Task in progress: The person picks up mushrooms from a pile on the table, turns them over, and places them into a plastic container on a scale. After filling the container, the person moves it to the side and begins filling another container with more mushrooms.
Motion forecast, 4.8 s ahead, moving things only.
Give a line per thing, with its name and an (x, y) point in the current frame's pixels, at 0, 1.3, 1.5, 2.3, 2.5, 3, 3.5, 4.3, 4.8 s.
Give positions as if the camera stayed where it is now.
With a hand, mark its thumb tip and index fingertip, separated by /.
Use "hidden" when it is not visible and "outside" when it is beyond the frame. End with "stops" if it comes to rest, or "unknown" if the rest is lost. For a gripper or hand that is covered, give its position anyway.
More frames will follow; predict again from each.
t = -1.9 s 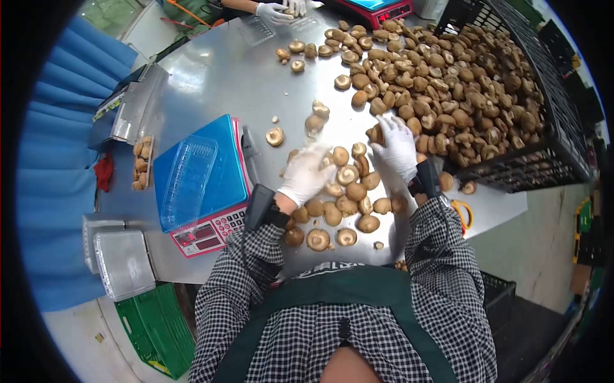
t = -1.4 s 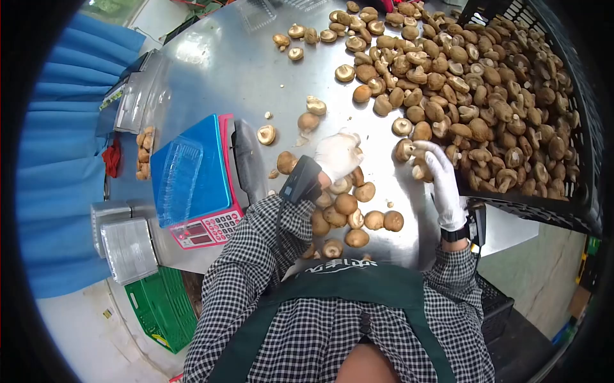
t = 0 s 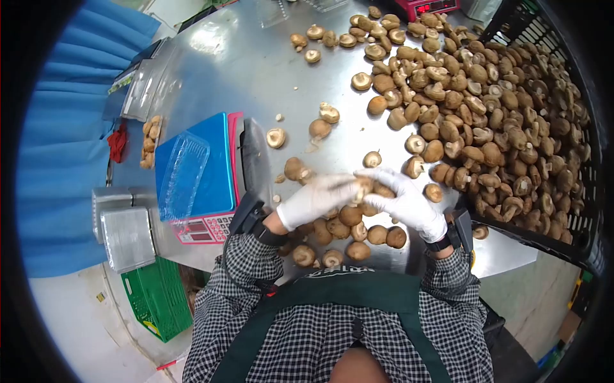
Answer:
handful of small brown mushrooms: (378, 190) (437, 146) (429, 157) (445, 168) (447, 168) (446, 167) (343, 230) (173, 196) (168, 172)
pair of brown mushrooms: hidden hidden hidden (406, 134) (409, 130) (411, 124) (305, 214) (153, 217) (152, 214)
left hand: (359, 192)/(364, 188) (385, 111)/(389, 107) (412, 119)/(409, 109) (397, 144)/(408, 123) (407, 154)/(418, 130) (413, 119)/(416, 121) (320, 186)/(346, 186) (176, 212)/(164, 197) (172, 209)/(161, 192)
right hand: (366, 200)/(360, 175) (448, 139)/(428, 130) (437, 152)/(422, 142) (446, 166)/(451, 149) (447, 168)/(454, 152) (445, 171)/(449, 152) (344, 260)/(327, 212) (172, 211)/(176, 193) (163, 180)/(163, 163)

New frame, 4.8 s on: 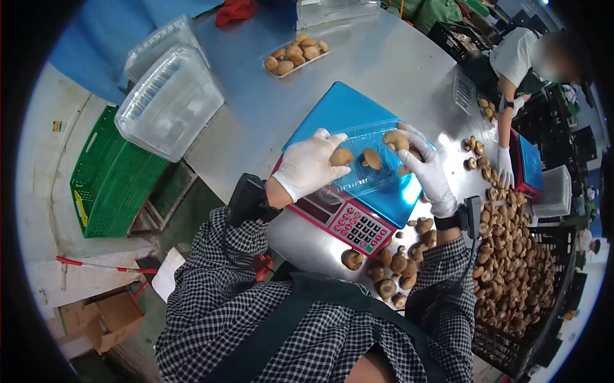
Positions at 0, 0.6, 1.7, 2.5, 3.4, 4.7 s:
scissors with red and yellow handles: hidden (440, 333) (440, 333) (440, 333) (440, 333) (454, 330)
pair of brown mushrooms: (341, 157) (367, 168) (348, 173) stops
round brown mushroom: hidden hidden hidden (471, 268) (477, 294) (460, 314)
left hand: (344, 170)/(340, 137) (367, 183)/(375, 161) (368, 172)/(371, 164) (466, 273)/(476, 265) (485, 289)/(477, 292) (455, 322)/(463, 313)
right hand: (398, 153)/(395, 132) (383, 159)/(394, 134) (459, 266)/(466, 258) (468, 304)/(474, 298) (470, 303)/(478, 295) (456, 329)/(457, 326)

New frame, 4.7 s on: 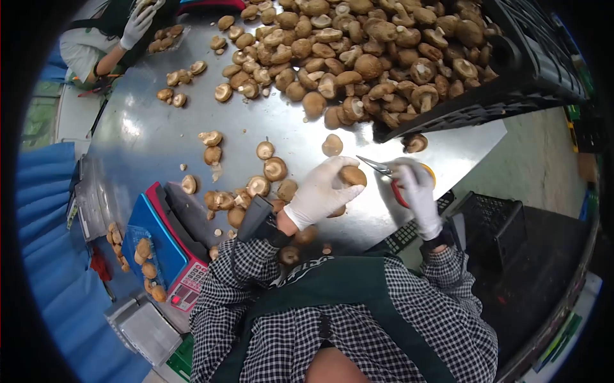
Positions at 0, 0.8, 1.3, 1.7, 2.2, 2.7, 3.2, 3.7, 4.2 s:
round brown mushroom: (352, 176) (379, 169) (359, 186) (356, 179) (329, 208) hidden hidden hidden hidden
large tan mushroom: (314, 104) (313, 105) (298, 135) (299, 154) (301, 208) (280, 225) hidden hidden hidden
handful of brown mushrooms: hidden hidden hidden hidden hidden hidden (323, 136) (322, 143) (310, 127)
left hand: (359, 193)/(357, 165) (311, 109)/(303, 109) (286, 138)/(297, 147) (288, 159)/(296, 166) (294, 218)/(290, 213) (278, 237)/(261, 235) (280, 147)/(274, 136) (295, 103)/(290, 81) (245, 123)/(251, 104)
right hand: (392, 176)/(394, 166) (384, 175)/(394, 166) (360, 199)/(370, 186) (359, 183)/(350, 168) (326, 209)/(323, 195) (332, 120)/(328, 112) (323, 143)/(323, 122) (328, 149)/(328, 137) (311, 140)/(308, 112)

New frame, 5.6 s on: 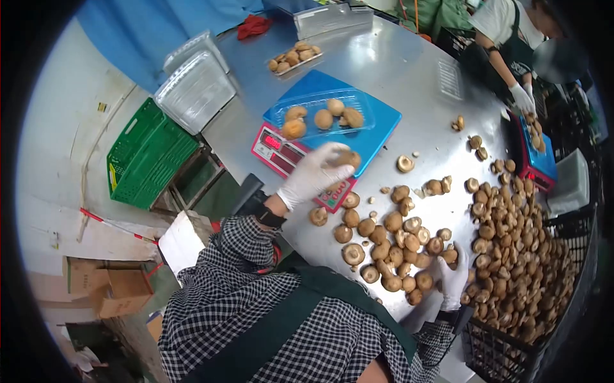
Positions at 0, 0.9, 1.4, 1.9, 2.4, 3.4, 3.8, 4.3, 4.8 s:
handful of brown mushrooms: (344, 160) (310, 102) (326, 98) (341, 95) (341, 97) (339, 99) (336, 103) (311, 105) (286, 109)
handful of brown mushrooms: (449, 257) (347, 94) (349, 96) (362, 99) (359, 100) (373, 118) (374, 119) (366, 113) (359, 102)
left hand: (350, 167)/(349, 150) (312, 104)/(311, 91) (324, 95)/(327, 81) (341, 94)/(342, 88) (340, 92)/(340, 89) (333, 102)/(336, 92) (334, 102)/(331, 99) (327, 90)/(328, 86) (286, 114)/(291, 96)
right hand: (440, 261)/(456, 243) (340, 102)/(356, 80) (352, 104)/(360, 84) (356, 107)/(363, 90) (355, 105)/(362, 93) (369, 125)/(374, 102) (368, 125)/(380, 104) (364, 117)/(372, 107) (356, 108)/(366, 94)

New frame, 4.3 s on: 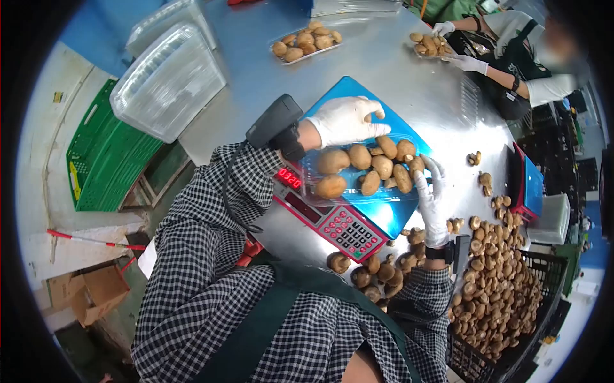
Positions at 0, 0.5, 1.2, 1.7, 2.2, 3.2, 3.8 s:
handful of brown mushrooms: (356, 146) (322, 147) (329, 153) (337, 159) (345, 166) (323, 143) (416, 266)
handful of brown mushrooms: (416, 166) (420, 161) (363, 177) (405, 172) (393, 174) hidden hidden
left hand: (383, 131)/(378, 118) (323, 155)/(331, 127) (329, 164)/(337, 132) (325, 177)/(349, 151) (336, 186)/(354, 152) (321, 155)/(324, 121) (396, 284)/(422, 251)
right hand: (415, 173)/(422, 157) (417, 170)/(428, 151) (358, 195)/(364, 160) (394, 187)/(413, 157) (385, 191)/(402, 160) (342, 180)/(347, 142) (414, 272)/(424, 245)

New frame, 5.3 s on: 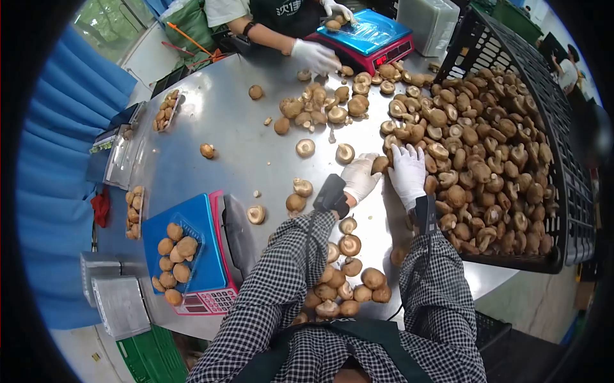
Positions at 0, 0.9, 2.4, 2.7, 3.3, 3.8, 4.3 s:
broad brown mushroom: (380, 165) (292, 253) (164, 283) (164, 285) (164, 283) (149, 299) (157, 290)
rough-capped brown mushroom: hidden (359, 240) (169, 255) (156, 263) (158, 266) (162, 261) (152, 275)
left hand: (381, 174)/(375, 155) (272, 248)/(305, 226) (176, 283)/(159, 273) (176, 284)/(159, 273) (177, 283)/(158, 272) (129, 302)/(124, 297) (169, 282)/(146, 270)
right hand: (390, 168)/(395, 145) (400, 221)/(355, 214) (190, 259)/(176, 233) (177, 266)/(158, 244) (180, 269)/(158, 250) (183, 261)/(169, 237) (174, 274)/(154, 253)

